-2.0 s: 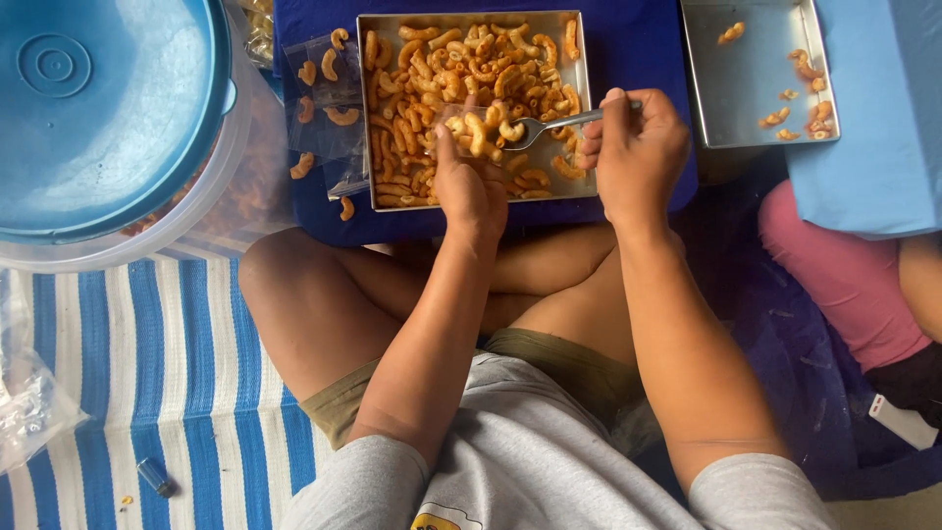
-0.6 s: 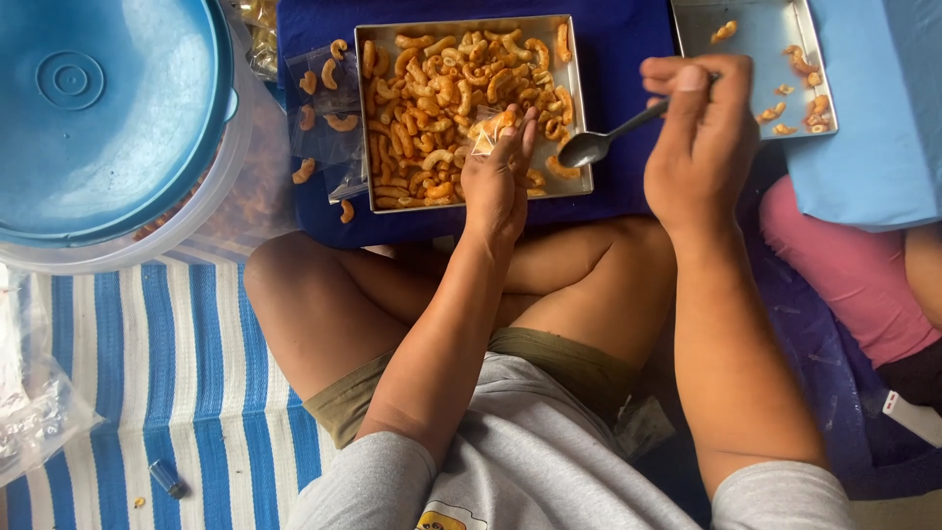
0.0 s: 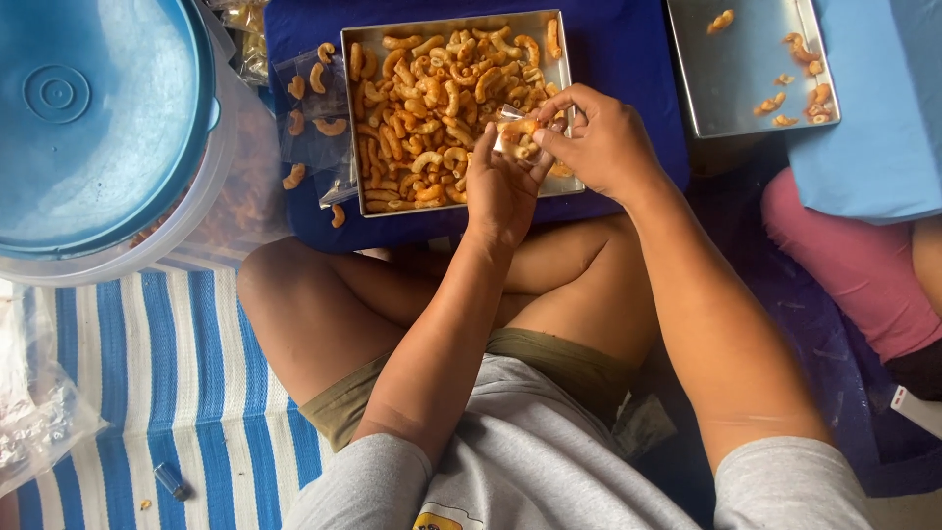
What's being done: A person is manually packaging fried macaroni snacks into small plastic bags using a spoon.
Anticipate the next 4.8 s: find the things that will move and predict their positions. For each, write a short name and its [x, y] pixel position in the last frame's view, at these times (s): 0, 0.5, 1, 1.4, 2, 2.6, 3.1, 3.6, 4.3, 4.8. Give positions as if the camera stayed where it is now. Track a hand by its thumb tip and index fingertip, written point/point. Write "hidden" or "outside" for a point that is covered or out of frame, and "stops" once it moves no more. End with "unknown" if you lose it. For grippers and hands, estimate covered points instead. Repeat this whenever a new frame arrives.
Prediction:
metal spoon: [660, 148] [677, 161] [742, 188] [665, 202] [432, 247] hidden hidden hidden hidden [498, 238]
small clear plastic snack bag: [518, 135] [617, 90] [683, 92] [626, 90] stops
small clear plastic snack bag: hidden hidden [324, 200] [325, 189] [387, 187] [428, 226] [443, 245] [459, 247] [373, 228] [396, 221]
left hand: [490, 128]/[522, 114] [529, 142]/[551, 136] [323, 220]/[317, 200] [331, 210]/[331, 197] [380, 204]/[375, 204] [442, 239]/[413, 207] [443, 245]/[441, 238] [453, 269]/[459, 268] [366, 243]/[373, 228] [400, 237]/[403, 215]
right hand: [543, 137]/[548, 121] [640, 101]/[639, 98] [728, 108]/[731, 120] [726, 128]/[726, 121] [391, 236]/[390, 200] [434, 236]/[426, 240] [458, 242]/[456, 250] [480, 248]/[475, 246] [416, 187]/[399, 178] [420, 239]/[410, 226]

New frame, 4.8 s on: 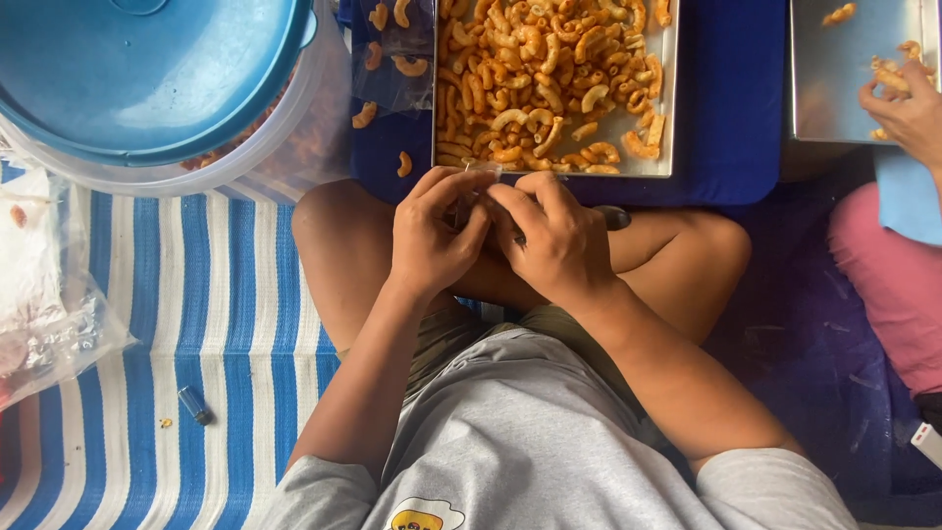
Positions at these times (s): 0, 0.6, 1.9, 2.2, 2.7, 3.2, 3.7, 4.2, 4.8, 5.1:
metal spoon: [589, 219] [591, 235] [596, 263] [600, 258] [605, 261] [616, 253] [642, 248] [620, 245] [594, 240] [569, 146]
small clear plastic snack bag: [480, 183] [527, 198] [531, 204] [551, 194] [570, 202] [566, 198] [564, 210] [558, 224] [507, 201] [380, 149]
left hand: [482, 201]/[491, 178] [507, 210]/[530, 155] [512, 184]/[513, 173] [540, 181]/[542, 158] [557, 199]/[564, 171] [546, 233]/[562, 168] [531, 251]/[555, 201] [541, 245]/[572, 201] [514, 226]/[503, 204] [434, 171]/[418, 159]
right hand: [500, 206]/[494, 191] [519, 227]/[527, 223] [561, 206]/[536, 188] [568, 216]/[550, 181] [572, 225]/[548, 186] [565, 234]/[551, 200] [551, 246]/[539, 241] [525, 262]/[525, 240] [522, 239]/[484, 224] [582, 134]/[548, 96]

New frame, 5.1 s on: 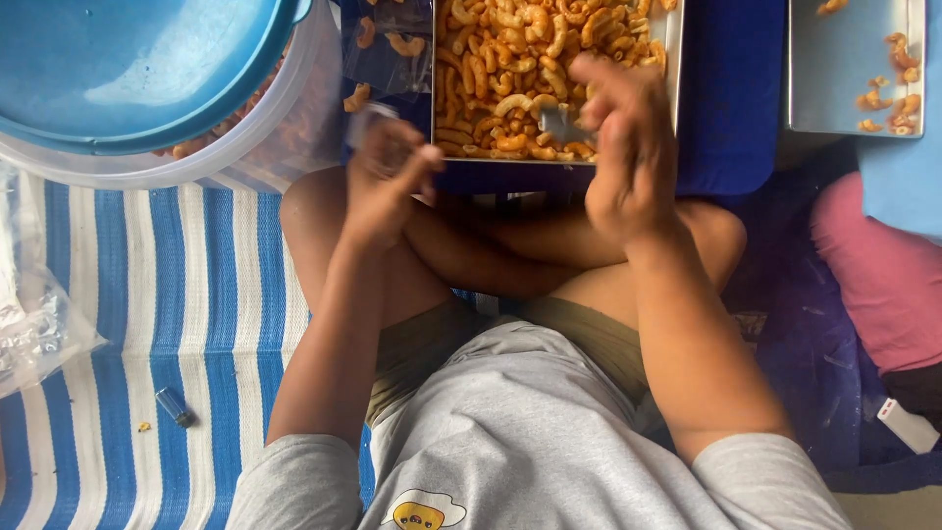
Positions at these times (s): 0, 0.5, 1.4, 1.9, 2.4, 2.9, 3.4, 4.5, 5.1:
metal spoon: [586, 134] [574, 128] [556, 118] [639, 4] outside [562, 112] [627, 68] [624, 61] [661, 66]
small clear plastic snack bag: [377, 132] [356, 143] [371, 129] [377, 129] [369, 130] [365, 146] [375, 135] [452, 113] [561, 82]
left hand: [434, 157]/[416, 145] [402, 148]/[389, 140] [423, 140]/[411, 135] [423, 146]/[411, 140] [417, 148]/[404, 139] [416, 155]/[401, 147] [425, 155]/[409, 143] [484, 140]/[466, 117] [571, 118]/[554, 77]
right hand: [600, 122]/[565, 81] [579, 149]/[576, 126] [570, 113]/[563, 110] [654, 26]/[640, 13] [637, 28]/[625, 8] [582, 128]/[567, 117] [653, 78]/[641, 71] [657, 65]/[636, 61] [712, 59]/[684, 61]

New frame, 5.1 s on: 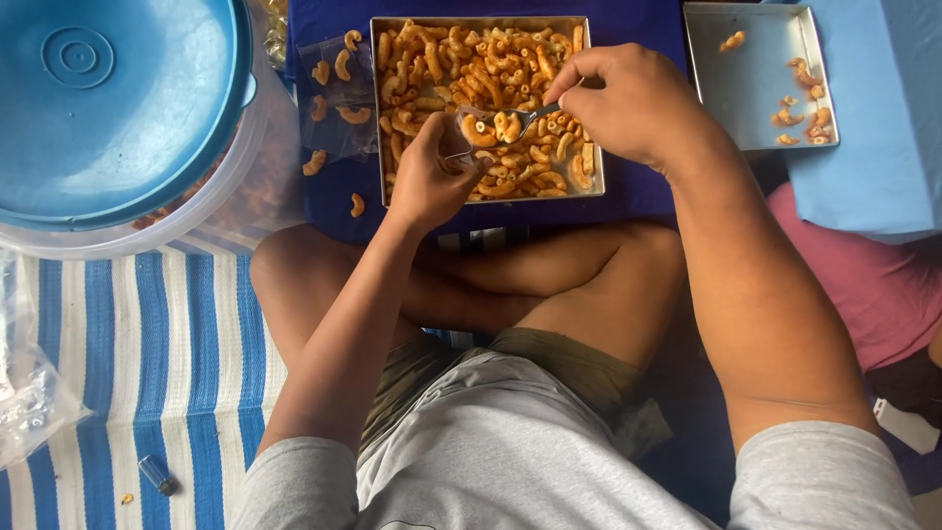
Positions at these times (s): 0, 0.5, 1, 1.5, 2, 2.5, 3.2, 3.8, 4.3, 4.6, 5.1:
metal spoon: [542, 112] [506, 120] [563, 95] [539, 126] [554, 92] [547, 109] [540, 127] [556, 92] [550, 68] [582, 92] [555, 129]
small clear plastic snack bag: [471, 135] [493, 134] [407, 126] [411, 133] [464, 121] [483, 108] [429, 108] [432, 109] [457, 109] [425, 108] [436, 115]
left hand: [486, 163]/[464, 132] [522, 156]/[509, 126] [448, 145]/[426, 125] [439, 162]/[428, 132] [472, 157]/[460, 112] [518, 139]/[495, 106] [457, 138]/[449, 106] [456, 138]/[444, 104] [475, 145]/[464, 97] [447, 139]/[436, 94] [453, 145]/[442, 106]
right hand: [578, 101]/[559, 105] [541, 114]/[551, 105] [592, 94]/[580, 97] [560, 130]/[540, 131] [587, 91]/[563, 91] [520, 98]/[534, 81] [565, 128]/[548, 130] [588, 94]/[568, 91] [597, 62]/[569, 67] [611, 88]/[589, 94] [579, 128]/[562, 127]

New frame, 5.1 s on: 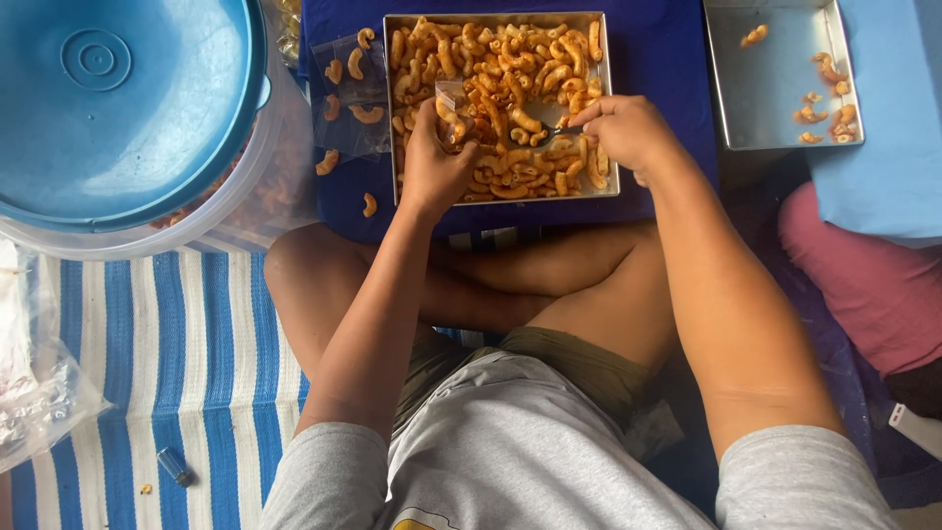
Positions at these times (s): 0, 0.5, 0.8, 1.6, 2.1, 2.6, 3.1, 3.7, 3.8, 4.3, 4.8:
metal spoon: [571, 130] [553, 86] [526, 69] [605, 87] [572, 144] [588, 67] [534, 77] [543, 81] [540, 87] [539, 104] [539, 110]
small clear plastic snack bag: [452, 116] [502, 111] [486, 107] [465, 112] [475, 112] [486, 122] [504, 137] [502, 119] stops
left hand: [468, 146]/[458, 107] [512, 148]/[498, 94] [515, 147]/[503, 100] [487, 144]/[474, 104] [482, 149]/[479, 99] [473, 120]/[498, 110] [459, 103]/[523, 109] [460, 89]/[518, 89] [459, 88]/[515, 89] [455, 89]/[514, 94] [456, 90]/[510, 95]
right hand: [595, 129]/[578, 128] [591, 80]/[573, 74] [569, 55]/[567, 45] [633, 85]/[613, 88] [594, 147]/[577, 147] [621, 63]/[599, 58] [564, 46]/[547, 61] [587, 62]/[561, 78] [587, 73]/[559, 81] [571, 113]/[549, 100] [573, 119]/[550, 105]

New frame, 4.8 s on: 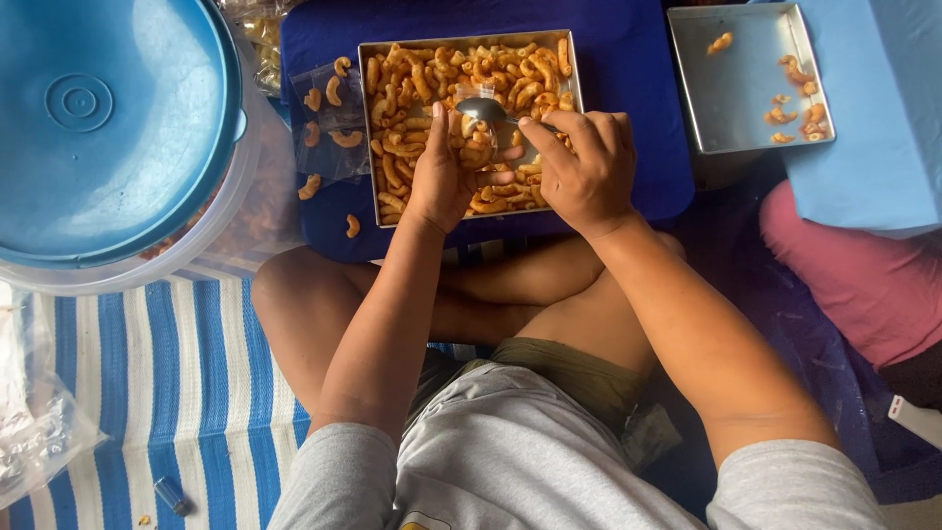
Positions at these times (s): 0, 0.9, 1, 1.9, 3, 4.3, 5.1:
metal spoon: [515, 122] hidden hidden [762, 140] [481, 198] [466, 279] [488, 301]
small clear plastic snack bag: [478, 132] [583, 126] [635, 92] [672, 108] stops
small clear plastic snack bag: hidden hidden hidden [324, 174] [423, 195] [453, 299] [467, 309]
left hand: [435, 107]/[489, 109] [505, 131]/[543, 136] [506, 145]/[529, 141] [340, 209]/[330, 175] [385, 196]/[395, 194] [443, 286]/[454, 302] [467, 304]/[461, 316]
right hand: [548, 130]/[525, 117] [621, 105]/[621, 118] [669, 84]/[666, 90] [734, 157]/[759, 136] [459, 201]/[454, 205] [459, 288]/[461, 296] [472, 302]/[485, 321]

